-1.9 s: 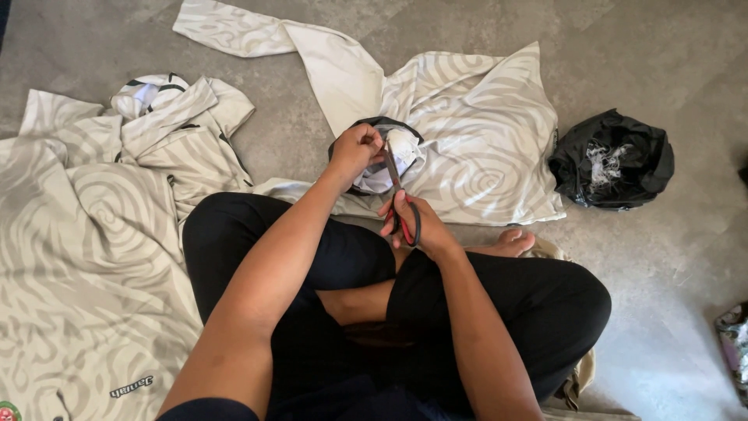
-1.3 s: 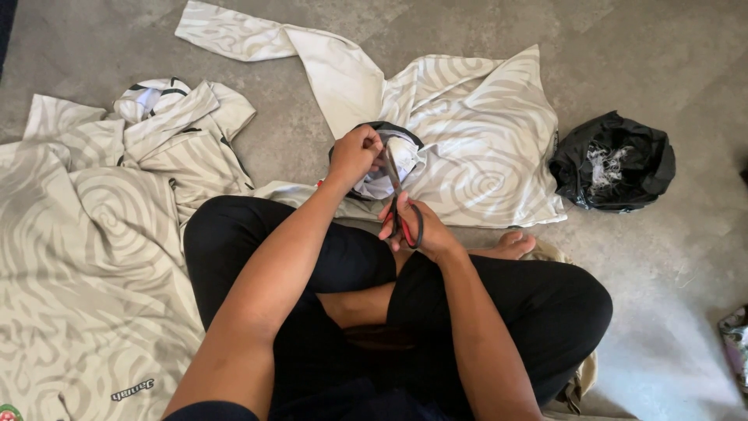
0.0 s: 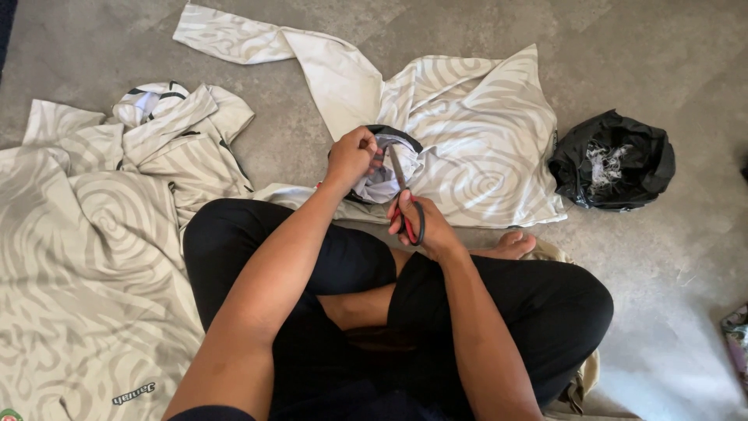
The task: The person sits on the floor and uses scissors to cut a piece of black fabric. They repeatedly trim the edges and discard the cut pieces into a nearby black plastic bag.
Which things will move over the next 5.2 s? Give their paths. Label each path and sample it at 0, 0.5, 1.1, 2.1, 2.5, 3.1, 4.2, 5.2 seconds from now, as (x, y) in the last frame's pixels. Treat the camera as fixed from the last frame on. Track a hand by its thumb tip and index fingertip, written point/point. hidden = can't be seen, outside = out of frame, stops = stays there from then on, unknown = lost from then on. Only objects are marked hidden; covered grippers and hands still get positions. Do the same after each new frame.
red and black scissors: (403, 194) (461, 177) (584, 167) (610, 155) (484, 158) (420, 166) (457, 161) (443, 162)
left hand: (374, 145)/(378, 149) (375, 142)/(380, 152) (521, 166)/(535, 165) (531, 173)/(547, 140) (373, 167)/(373, 145) (384, 170)/(403, 159) (390, 182)/(387, 165) (410, 187)/(402, 184)
right hand: (404, 185)/(388, 216) (450, 175)/(441, 191) (567, 173)/(547, 165) (603, 144)/(575, 142) (463, 161)/(469, 158) (403, 174)/(428, 152) (430, 177)/(439, 163) (425, 190)/(440, 162)

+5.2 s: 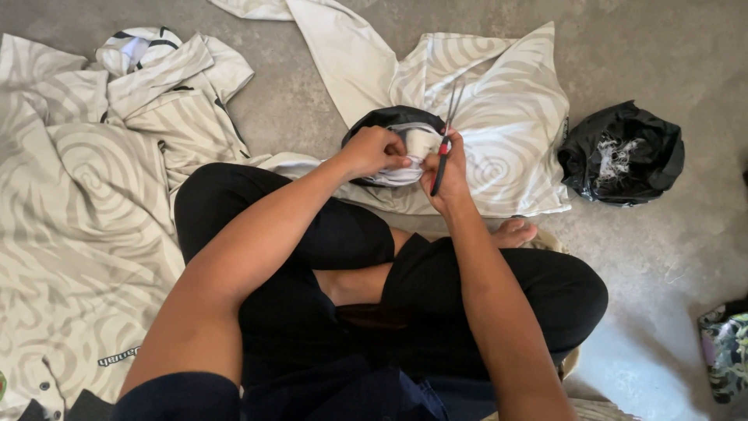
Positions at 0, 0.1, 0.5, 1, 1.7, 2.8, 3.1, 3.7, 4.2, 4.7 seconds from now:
red and black scissors: (446, 139) (443, 139) (446, 140) (446, 142) (443, 144) (431, 181) (402, 188) (407, 180) (407, 184) (411, 178)
left hand: (412, 163)/(404, 159) (409, 160)/(404, 159) (400, 145)/(398, 147) (388, 131)/(393, 141) (392, 144)/(393, 143) (389, 133)/(388, 136) (384, 131)/(383, 133) (384, 134)/(383, 138) (382, 135)/(381, 136) (386, 128)/(387, 129)
right hand: (426, 167)/(443, 140) (423, 168)/(442, 141) (425, 169)/(449, 140) (425, 168)/(449, 141) (425, 166)/(448, 140) (413, 188)/(416, 167) (390, 192)/(389, 206) (410, 171)/(392, 200) (411, 168)/(388, 202) (414, 166)/(395, 199)

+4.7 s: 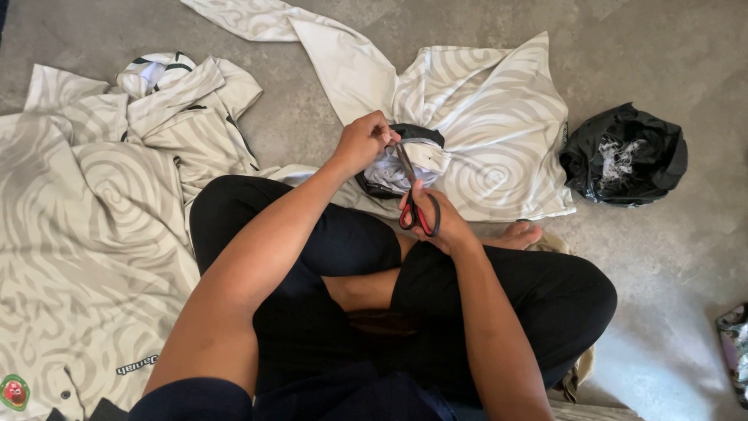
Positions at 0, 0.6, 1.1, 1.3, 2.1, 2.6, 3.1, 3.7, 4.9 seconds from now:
red and black scissors: (414, 185) (413, 184) (414, 185) (418, 187) (536, 161) (619, 169) (678, 192) (657, 180) (487, 144)
left hand: (389, 139)/(389, 140) (392, 147)/(391, 147) (391, 149)/(394, 146) (390, 148)/(391, 146) (394, 126)/(396, 130) (597, 167)/(583, 176) (632, 153)/(685, 131) (644, 149)/(653, 149) (383, 141)/(388, 136)
right hand: (417, 173)/(399, 206) (418, 172)/(399, 204) (417, 175)/(401, 204) (421, 173)/(404, 205) (513, 170)/(522, 179) (596, 161)/(586, 163) (677, 177)/(645, 170) (651, 165)/(620, 162) (463, 155)/(478, 143)

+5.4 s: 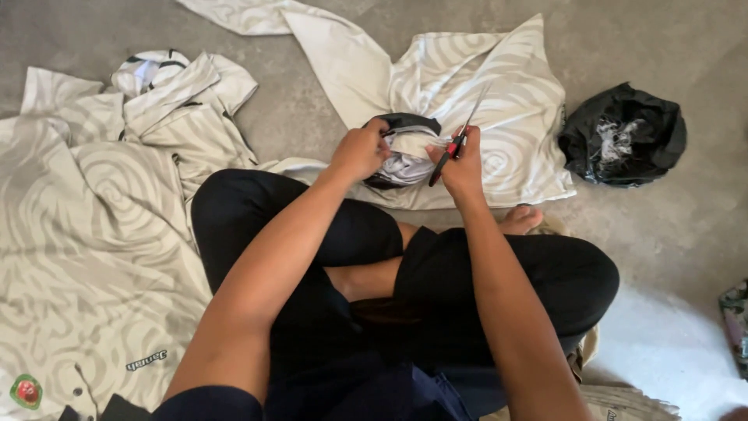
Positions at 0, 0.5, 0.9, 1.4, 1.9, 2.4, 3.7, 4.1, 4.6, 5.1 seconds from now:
red and black scissors: (460, 137) (457, 135) (457, 136) (452, 134) (456, 136) (452, 134) (423, 180) (423, 177) (436, 165) (499, 134)
left hand: (389, 155)/(386, 130) (400, 137)/(396, 128) (402, 125)/(398, 139) (399, 139)/(399, 139) (388, 136)/(390, 138) (398, 133)/(397, 141) (388, 138)/(389, 137) (388, 138)/(389, 138) (384, 134)/(387, 135) (403, 128)/(404, 132)
right hand: (430, 145)/(455, 134) (424, 142)/(446, 136) (425, 140)/(445, 137) (419, 143)/(441, 136) (424, 143)/(444, 135) (421, 148)/(442, 137) (411, 180)/(412, 198) (411, 179)/(415, 198) (422, 167)/(424, 180) (476, 144)/(483, 150)

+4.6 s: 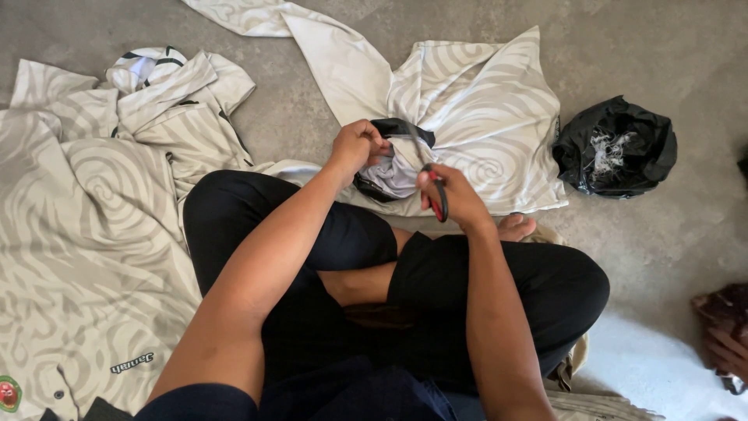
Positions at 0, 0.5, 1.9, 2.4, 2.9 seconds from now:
red and black scissors: (430, 173) (492, 144) (645, 134) (530, 132) (437, 150)
left hand: (379, 141)/(382, 142) (398, 135)/(399, 140) (628, 152)/(636, 149) (433, 146)/(437, 141) (378, 185)/(381, 173)
right hand: (416, 174)/(417, 187) (470, 154)/(476, 160) (617, 139)/(622, 140) (506, 140)/(520, 131) (417, 171)/(435, 150)

